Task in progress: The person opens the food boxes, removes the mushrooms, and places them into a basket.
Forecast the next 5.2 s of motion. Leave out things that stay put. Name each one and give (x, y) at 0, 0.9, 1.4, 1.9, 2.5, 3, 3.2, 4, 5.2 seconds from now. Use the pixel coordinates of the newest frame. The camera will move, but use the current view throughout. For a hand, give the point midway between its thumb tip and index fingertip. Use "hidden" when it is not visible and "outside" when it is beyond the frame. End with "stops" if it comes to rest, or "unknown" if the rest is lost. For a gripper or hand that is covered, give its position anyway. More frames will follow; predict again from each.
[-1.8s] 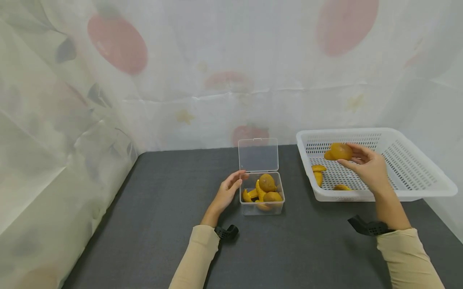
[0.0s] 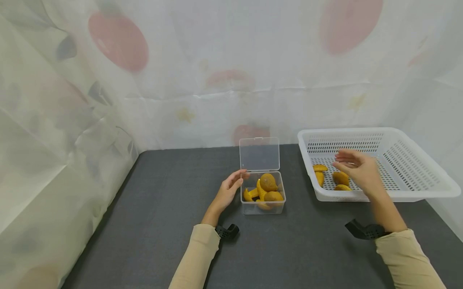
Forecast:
yellow mushroom with large round brown cap: (268, 182) (268, 182) (268, 182) (268, 182) (268, 182) (268, 182) (268, 181) (267, 181) (276, 173)
right hand: (332, 157) (303, 166) (291, 170) (279, 176) (269, 179) (264, 180) (263, 181) (259, 181) (272, 172)

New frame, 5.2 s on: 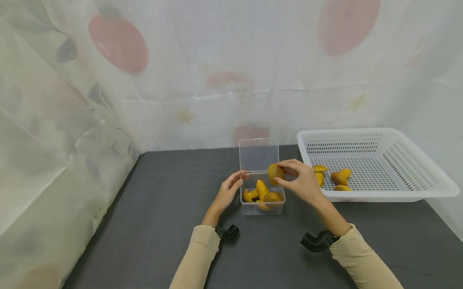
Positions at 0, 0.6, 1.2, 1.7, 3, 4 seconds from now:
yellow mushroom with large round brown cap: (276, 173) (288, 166) (304, 162) (316, 159) (350, 161) (351, 180)
right hand: (272, 173) (287, 165) (304, 161) (317, 158) (351, 158) (359, 161)

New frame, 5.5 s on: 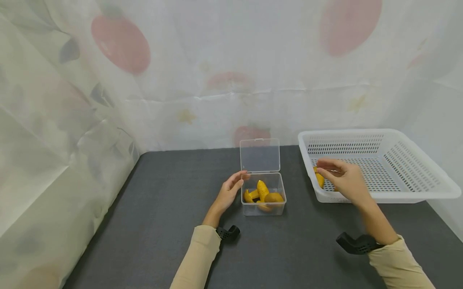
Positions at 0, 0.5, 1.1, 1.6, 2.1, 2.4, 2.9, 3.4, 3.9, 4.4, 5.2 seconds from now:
yellow mushroom with oval tan cap: (274, 198) (274, 198) (274, 198) (274, 198) (273, 198) (273, 198) (273, 197) (273, 190) (277, 185) (286, 179) (310, 169)
right hand: (313, 167) (295, 174) (278, 183) (269, 190) (269, 196) (269, 197) (269, 196) (273, 192) (279, 187) (288, 182) (312, 172)

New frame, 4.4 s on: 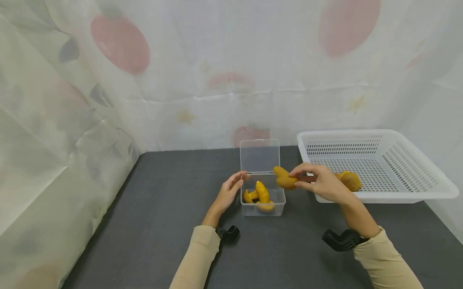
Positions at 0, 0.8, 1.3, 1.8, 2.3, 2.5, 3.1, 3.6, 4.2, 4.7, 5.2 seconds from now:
yellow mushroom with oval tan cap: (285, 179) (309, 169) (323, 168) (331, 174) (343, 168) (329, 162) stops
right hand: (287, 182) (311, 172) (324, 171) (331, 174) (343, 164) (343, 160) (333, 165) (316, 167) (297, 170) (284, 174) (267, 182)

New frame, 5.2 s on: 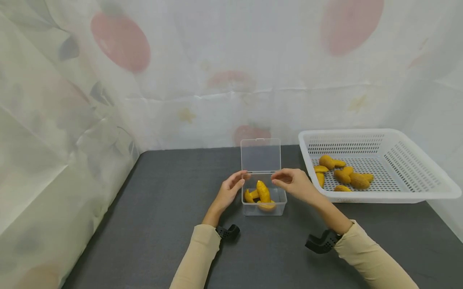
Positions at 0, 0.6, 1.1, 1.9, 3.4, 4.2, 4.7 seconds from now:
yellow mushroom with long thick stem: (265, 196) (265, 196) (265, 196) (265, 198) (268, 188) (284, 176) (303, 169)
right hand: (267, 181) (257, 182) (257, 184) (255, 190) (265, 178) (285, 166) (306, 158)

